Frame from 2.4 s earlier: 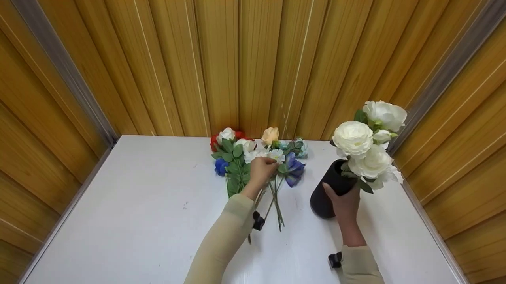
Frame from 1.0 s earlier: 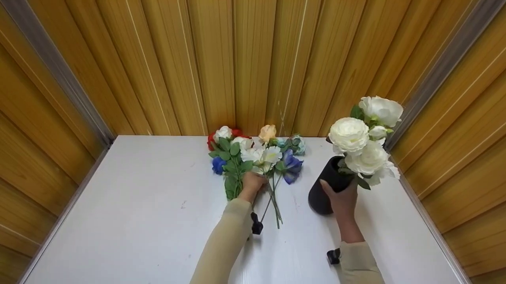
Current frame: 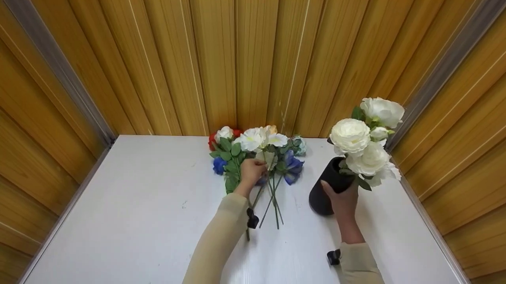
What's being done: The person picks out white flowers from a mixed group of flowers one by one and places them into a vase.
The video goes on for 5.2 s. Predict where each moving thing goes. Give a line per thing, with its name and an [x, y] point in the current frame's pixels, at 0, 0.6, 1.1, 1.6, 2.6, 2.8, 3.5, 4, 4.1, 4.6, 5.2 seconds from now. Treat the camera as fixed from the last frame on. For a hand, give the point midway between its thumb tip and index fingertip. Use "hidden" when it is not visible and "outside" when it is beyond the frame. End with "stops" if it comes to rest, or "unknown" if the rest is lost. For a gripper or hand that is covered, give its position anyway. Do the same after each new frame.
white iris with yellow streaks: [260, 139] [269, 126] [277, 124] [291, 126] [323, 130] [324, 129] [325, 124] [329, 123] [331, 123] [334, 125] [334, 127]
left hand: [271, 167] [277, 153] [292, 148] unknown

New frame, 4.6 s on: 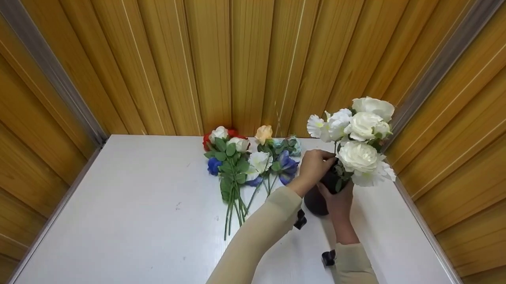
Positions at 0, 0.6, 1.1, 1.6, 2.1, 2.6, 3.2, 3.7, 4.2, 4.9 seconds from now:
white iris with yellow streaks: [258, 164] [258, 164] [258, 164] [258, 164] [258, 164] [258, 164] [260, 162] [259, 156] [262, 151] [272, 119]
left hand: [341, 159] [342, 159] [335, 156] [294, 154] [267, 183] [271, 191] [270, 188] [270, 182] [279, 175] [297, 147]

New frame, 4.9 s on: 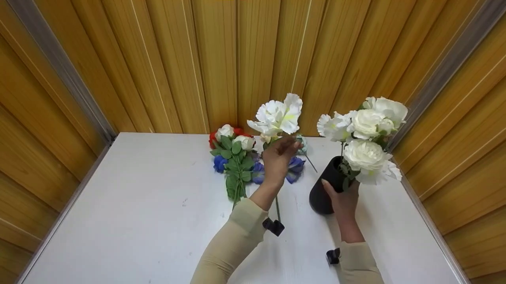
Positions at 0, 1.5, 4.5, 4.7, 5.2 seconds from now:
white iris with yellow streaks: [277, 117] [331, 138] [337, 169] stops
left hand: [303, 145] [340, 162] [336, 175] [332, 176] [282, 165]

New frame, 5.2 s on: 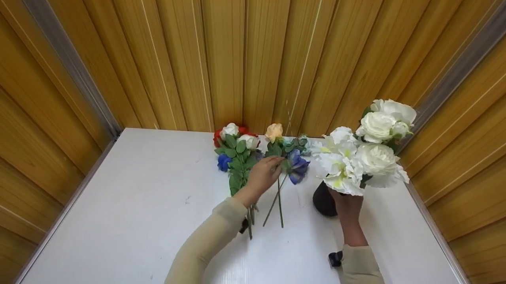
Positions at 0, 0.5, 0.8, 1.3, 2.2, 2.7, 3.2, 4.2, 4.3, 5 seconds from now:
white rose with leafy stem: [230, 130] [230, 130] [230, 130] [230, 130] [228, 128] [228, 117] [229, 104] [235, 95] [228, 97] [231, 83]
left hand: [287, 165] [247, 156] [242, 163] [245, 167] [245, 165] [244, 156] [245, 147] [246, 140] [244, 141] [242, 130]

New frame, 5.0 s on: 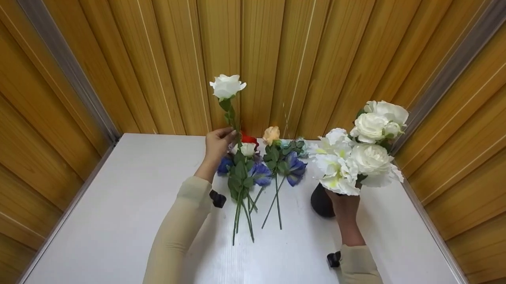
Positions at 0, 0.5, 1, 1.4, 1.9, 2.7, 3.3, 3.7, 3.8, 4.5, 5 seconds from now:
white rose with leafy stem: [228, 87] [219, 75] [217, 84] [239, 87] [274, 99] [271, 125] [286, 108] [313, 116] [307, 117] [304, 115] [319, 118]
left hand: [240, 134] [244, 127] [263, 130] [288, 131] [311, 142] [322, 152] [327, 146] [338, 158] [336, 157] [326, 143] [337, 148]

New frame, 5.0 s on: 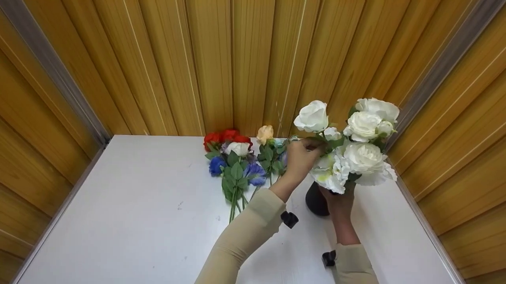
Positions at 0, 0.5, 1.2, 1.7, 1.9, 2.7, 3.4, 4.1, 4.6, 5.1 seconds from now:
white rose with leafy stem: [311, 117] [328, 124] stops
white rose with leafy stem: [237, 148] [237, 148] [237, 148] [237, 148] [237, 148] [238, 149] [235, 147] [229, 143] [230, 135] [239, 114]
left hand: [330, 147] [335, 155] [331, 161] [297, 157] [276, 156] [234, 186] [238, 193] [232, 191] [233, 186] [246, 174]

